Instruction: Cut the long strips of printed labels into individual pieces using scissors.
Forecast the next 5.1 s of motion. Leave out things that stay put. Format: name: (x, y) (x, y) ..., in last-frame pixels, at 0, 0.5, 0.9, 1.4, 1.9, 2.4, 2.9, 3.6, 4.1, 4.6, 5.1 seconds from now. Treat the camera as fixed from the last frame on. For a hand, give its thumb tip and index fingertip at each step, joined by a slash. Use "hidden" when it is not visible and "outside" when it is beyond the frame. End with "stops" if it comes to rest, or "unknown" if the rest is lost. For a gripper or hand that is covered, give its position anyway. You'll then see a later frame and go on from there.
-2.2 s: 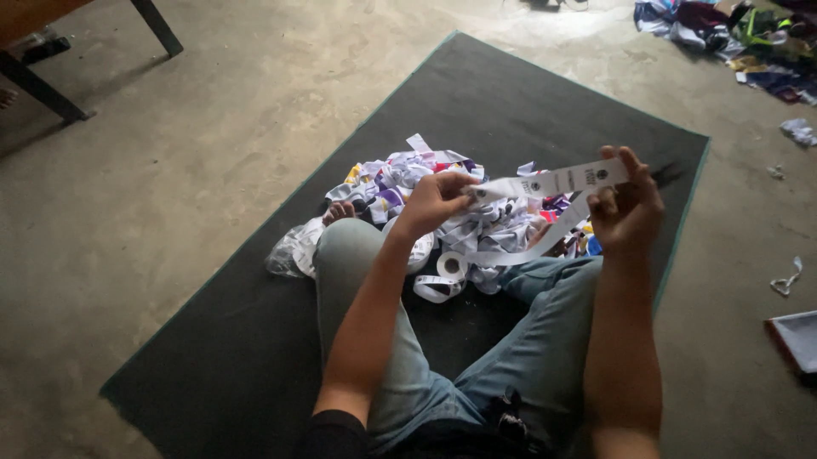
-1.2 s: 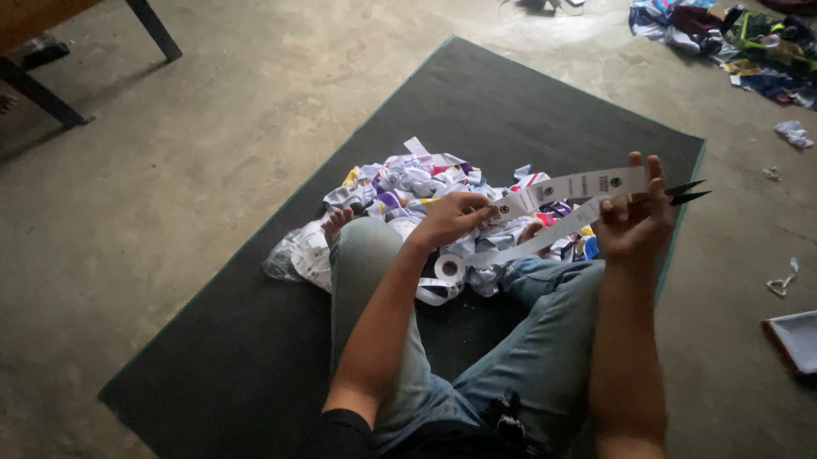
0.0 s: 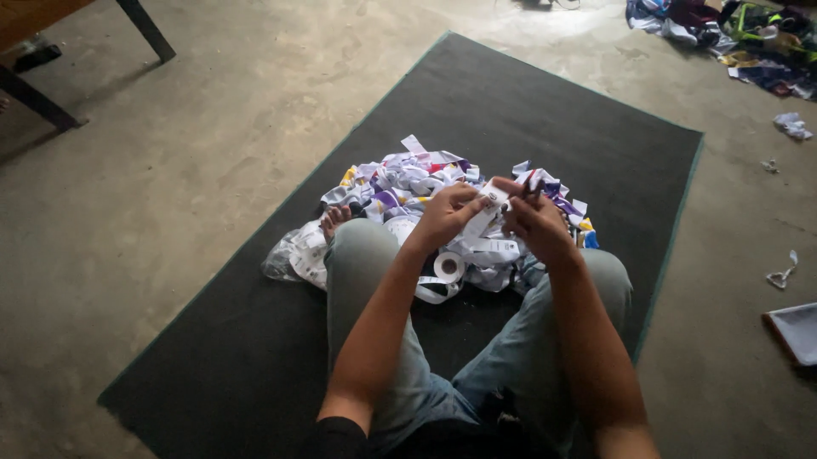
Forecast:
small black scissors (thread snips): (532, 190) (539, 200) (539, 199) (525, 202) (525, 200) (517, 202) (517, 202) (500, 203) (501, 209) (492, 220) (492, 223)
long white printed label strip: (486, 209) (492, 216) (492, 219) (484, 223) (482, 227) (469, 238) (477, 234) (467, 225) (466, 224) (471, 234) (473, 235)
left hand: (488, 200)/(490, 203) (492, 216)/(485, 198) (496, 228)/(487, 231) (489, 223)/(477, 231) (491, 225)/(490, 220) (492, 231)/(484, 209) (488, 228)/(493, 207) (478, 213)/(480, 185) (479, 219)/(484, 186) (485, 227)/(490, 191) (485, 226)/(490, 191)
right hand: (516, 201)/(503, 185) (520, 209)/(502, 193) (517, 204)/(494, 188) (509, 211)/(487, 195) (507, 210)/(485, 200) (498, 207)/(484, 220) (505, 213)/(492, 199) (490, 217)/(492, 215) (492, 218)/(507, 224) (488, 224)/(494, 226) (486, 225)/(493, 227)

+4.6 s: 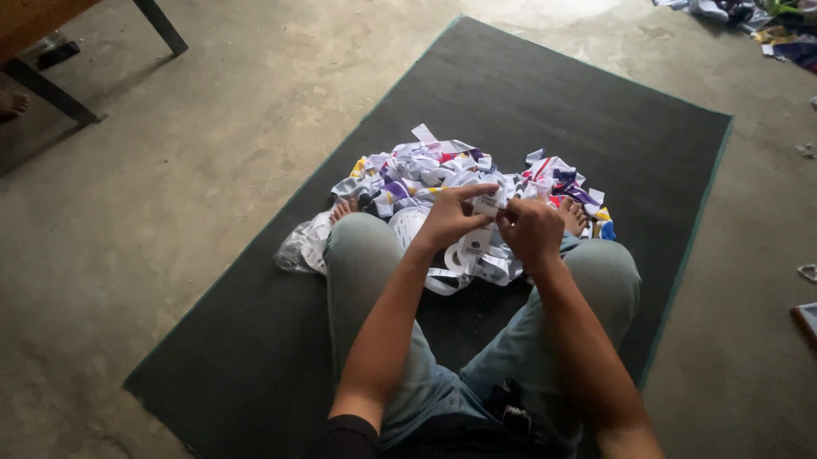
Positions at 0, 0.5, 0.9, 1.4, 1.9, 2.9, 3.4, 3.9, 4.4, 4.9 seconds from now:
small black scissors (thread snips): (504, 212) (504, 215) (502, 215) (502, 216) (501, 217) (509, 209) (552, 197) (584, 191) (632, 185) (639, 204)
long white printed label strip: (481, 227) (483, 227) (483, 227) (484, 228) (483, 228) (483, 225) (495, 213) (484, 210) (495, 221) (526, 209)
left hand: (496, 219)/(501, 182) (496, 218)/(502, 182) (498, 220)/(502, 185) (497, 220)/(502, 184) (498, 220)/(503, 184) (494, 216)/(501, 179) (501, 226)/(508, 200) (422, 244)/(432, 240) (398, 292)/(392, 279) (399, 239)/(391, 245)
right hand: (500, 216)/(506, 218) (498, 217)/(505, 219) (499, 215)/(504, 219) (498, 217)/(504, 218) (495, 217)/(505, 219) (493, 211)/(505, 219) (518, 219)/(515, 185) (562, 193)/(537, 170) (608, 175)/(589, 153) (619, 186)/(603, 170)

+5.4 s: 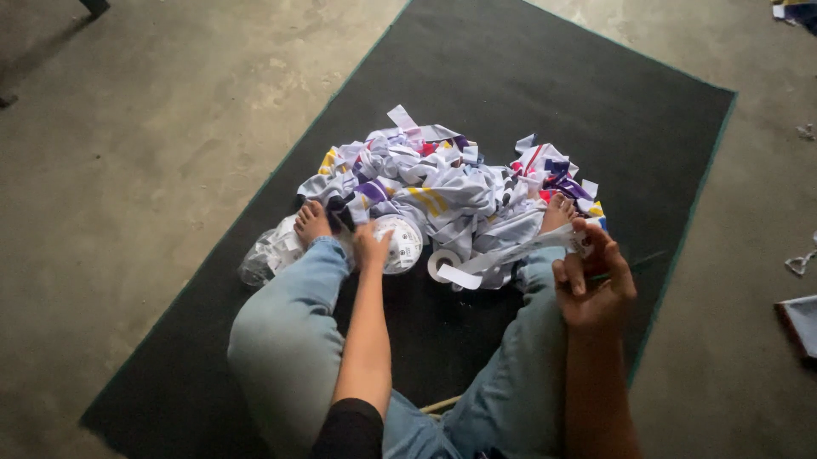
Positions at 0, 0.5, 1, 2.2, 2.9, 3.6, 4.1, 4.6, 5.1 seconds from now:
small black scissors (thread snips): (642, 260) (592, 250) (556, 238) (539, 233) (546, 236) (535, 241) (531, 238) (522, 249) (524, 240)
long white printed label strip: (517, 252) (493, 244) (470, 256) (475, 285) (474, 284) (466, 252) (470, 278) (455, 238) (465, 281)
left hand: (391, 231)/(376, 223) (408, 246)/(395, 248) (483, 214)/(477, 202) (488, 244)/(494, 232) (497, 237)/(484, 214) (460, 185)/(465, 169) (481, 198)/(485, 201) (446, 173)/(453, 169) (491, 215)/(497, 215)
right hand: (618, 245)/(594, 225) (565, 241)/(541, 222) (520, 243)/(495, 227) (501, 244)/(487, 230) (510, 239)/(494, 224) (502, 243)/(485, 235) (495, 245)/(482, 231) (485, 264)/(470, 259) (490, 252)/(480, 247)

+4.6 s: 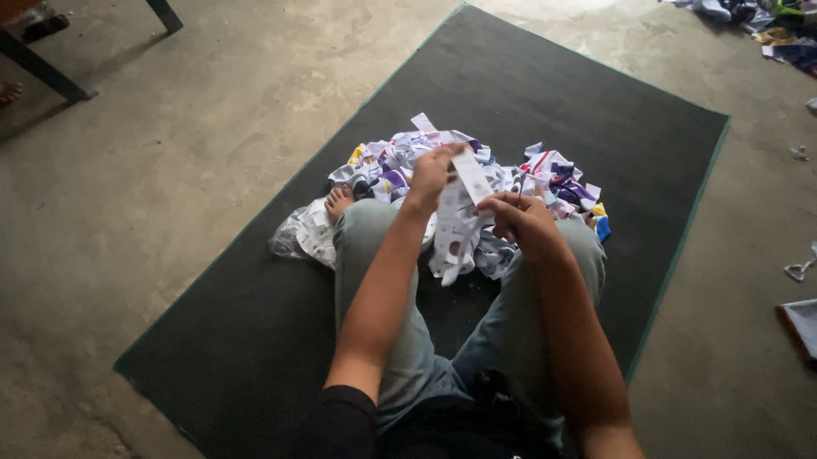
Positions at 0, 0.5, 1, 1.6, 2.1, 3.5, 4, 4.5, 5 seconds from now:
small black scissors (thread snips): (522, 190) (525, 186) (526, 187) (499, 216) (525, 194) (516, 183) stops
long white printed label strip: (467, 194) (474, 226) (480, 217) (462, 191) (478, 225) (485, 204) (491, 214) stops
left hand: (461, 146)/(467, 145) (497, 167)/(503, 173) (487, 147)/(503, 161) (451, 136)/(448, 129) (486, 179)/(488, 179) (490, 203)/(492, 159) (494, 209)/(501, 171) (496, 212)/(502, 165) (497, 212)/(503, 163)
right hand: (491, 202)/(480, 201) (496, 195)/(488, 195) (496, 193)/(485, 192) (472, 225)/(468, 232) (496, 196)/(492, 202) (516, 192)/(522, 191) (513, 197)/(522, 195) (513, 188)/(524, 198) (512, 188)/(524, 197)

